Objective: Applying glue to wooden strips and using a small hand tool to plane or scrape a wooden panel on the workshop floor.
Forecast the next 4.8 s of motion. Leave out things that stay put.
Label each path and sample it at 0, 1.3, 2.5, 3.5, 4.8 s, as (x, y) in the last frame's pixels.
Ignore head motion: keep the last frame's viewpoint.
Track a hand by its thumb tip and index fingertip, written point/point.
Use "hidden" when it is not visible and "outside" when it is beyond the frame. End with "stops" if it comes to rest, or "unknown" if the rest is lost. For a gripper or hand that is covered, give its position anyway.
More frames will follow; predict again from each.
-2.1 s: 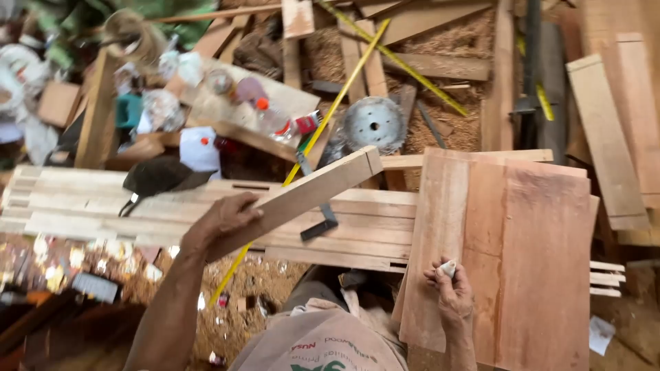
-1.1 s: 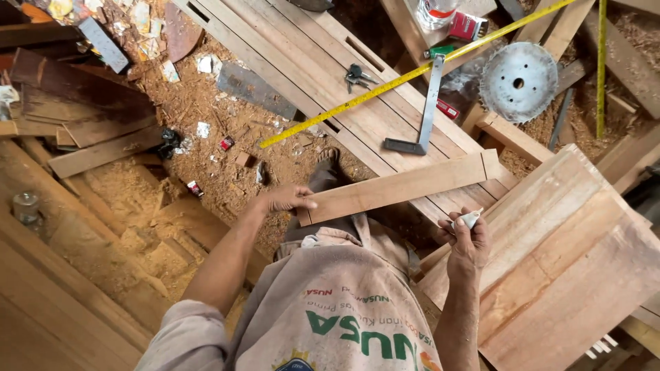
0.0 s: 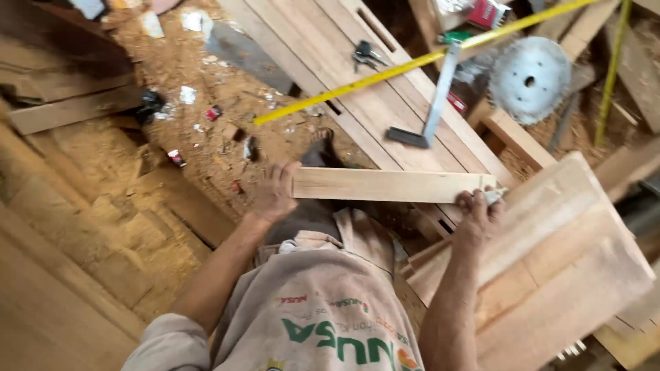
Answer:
pale wooden strip with notched ends: (390, 185) (364, 178) (370, 182) stops
small white glue bottle: (493, 197) (459, 199) (462, 187) stops
left hand: (290, 193)/(300, 163) (298, 190)/(275, 171) (300, 197)/(283, 177) stops
right hand: (481, 193)/(488, 187) (458, 198)/(460, 197) (459, 187)/(462, 188) stops

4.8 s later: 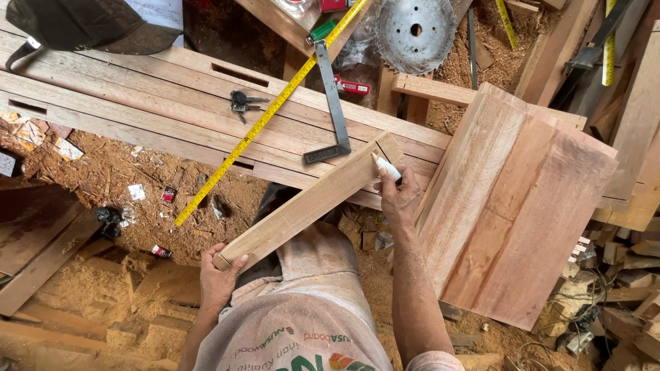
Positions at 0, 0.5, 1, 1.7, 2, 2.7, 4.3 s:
left hand: (247, 260)/(224, 247) (246, 259)/(222, 246) (246, 258)/(221, 246) (245, 254)/(220, 244) (245, 255)/(220, 244) (246, 254)/(222, 244) (234, 263)/(214, 249)

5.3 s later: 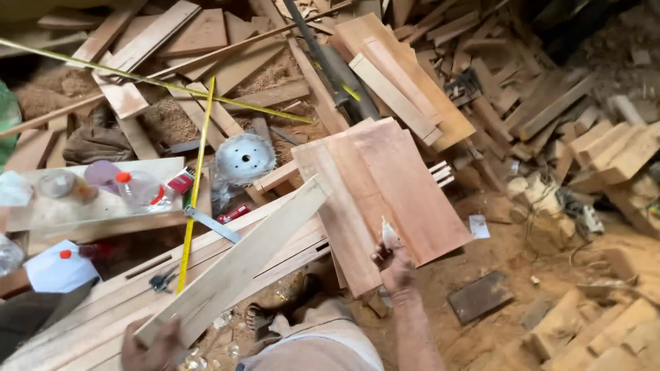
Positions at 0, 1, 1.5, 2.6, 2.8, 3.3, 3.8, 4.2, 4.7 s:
pale wooden strip with notched ends: (239, 263) (286, 256) (288, 263) (280, 263) (281, 268) (287, 266) (289, 262) (285, 265) (282, 270)
small white glue bottle: (389, 235) (381, 214) (378, 199) (379, 199) (376, 202) (378, 203) (374, 203) (371, 204) (360, 204)
left hand: (178, 321)/(168, 320) (225, 306)/(207, 305) (228, 318)/(211, 315) (219, 319)/(201, 317) (220, 320)/(203, 318) (228, 317)/(209, 313) (230, 314)/(213, 312) (223, 317)/(208, 316) (220, 328)/(217, 330)
right hand: (390, 239)/(381, 236) (380, 214)/(379, 216) (376, 201)/(377, 204) (375, 200)/(375, 202) (372, 199)/(373, 204) (373, 204)/(377, 207) (368, 204)/(371, 207) (366, 205)/(369, 208) (356, 204)/(360, 208)

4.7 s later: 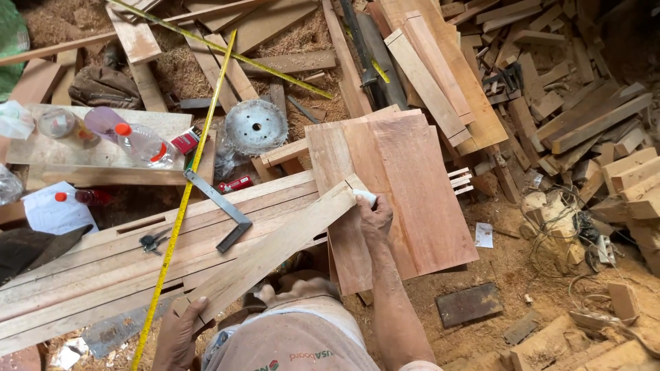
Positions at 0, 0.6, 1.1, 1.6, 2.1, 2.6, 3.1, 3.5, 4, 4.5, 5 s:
pale wooden strip with notched ends: (273, 250) (273, 237) (254, 242) (250, 244) (247, 244) (246, 244) (247, 243) (248, 243) stops
small white glue bottle: (365, 198) (352, 185) (322, 221) (300, 241) (249, 269) (214, 278) (219, 276) stops
left hand: (201, 299)/(197, 300) (195, 290)/(190, 297) (171, 291)/(177, 291) (188, 315)/(184, 284) (202, 310)/(186, 280) stops
right hand: (360, 197)/(364, 202) (351, 188)/(356, 192) (326, 218)/(324, 224) (302, 244)/(299, 239) (246, 273)/(247, 268) (205, 287)/(209, 279) (211, 285)/(215, 278) (212, 285)/(217, 277) stops

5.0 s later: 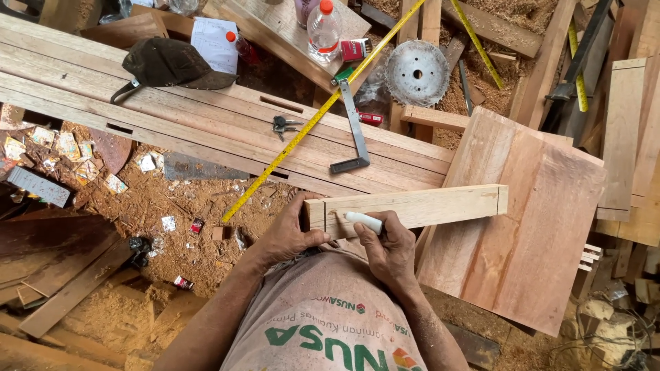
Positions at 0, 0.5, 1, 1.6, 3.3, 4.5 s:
pale wooden strip with notched ends: (407, 208) (409, 209) (408, 208) (412, 210) hidden (366, 217)
small white glue bottle: (364, 221) (366, 221) (368, 221) (362, 223) (515, 263) (488, 241)
right hand: (356, 225)/(361, 220) (360, 225)/(365, 222) (359, 225)/(365, 223) (353, 225)/(358, 219) (508, 271)/(496, 256) (486, 242)/(483, 243)

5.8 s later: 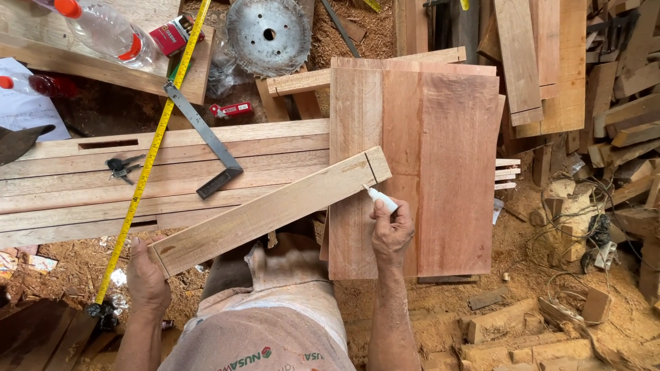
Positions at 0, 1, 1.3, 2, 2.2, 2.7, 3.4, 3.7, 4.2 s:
small white glue bottle: (382, 200) (386, 196) (388, 191) (373, 182) (369, 184) (377, 183) (384, 181) (385, 182) (388, 176)
left hand: (132, 242)/(165, 242) (132, 242)/(164, 242) (132, 241)/(165, 242) (131, 241)/(166, 241) (133, 241)/(168, 241) (132, 242)/(168, 241) (141, 241)/(171, 242) (142, 239)/(172, 240) (164, 252)/(178, 242)
right hand: (379, 203)/(381, 203) (384, 199)/(386, 199) (383, 195)/(385, 195) (371, 187)/(375, 187) (366, 189)/(369, 189) (373, 185)/(377, 187) (379, 184)/(382, 186) (381, 183)/(383, 186) (383, 178)/(383, 180)

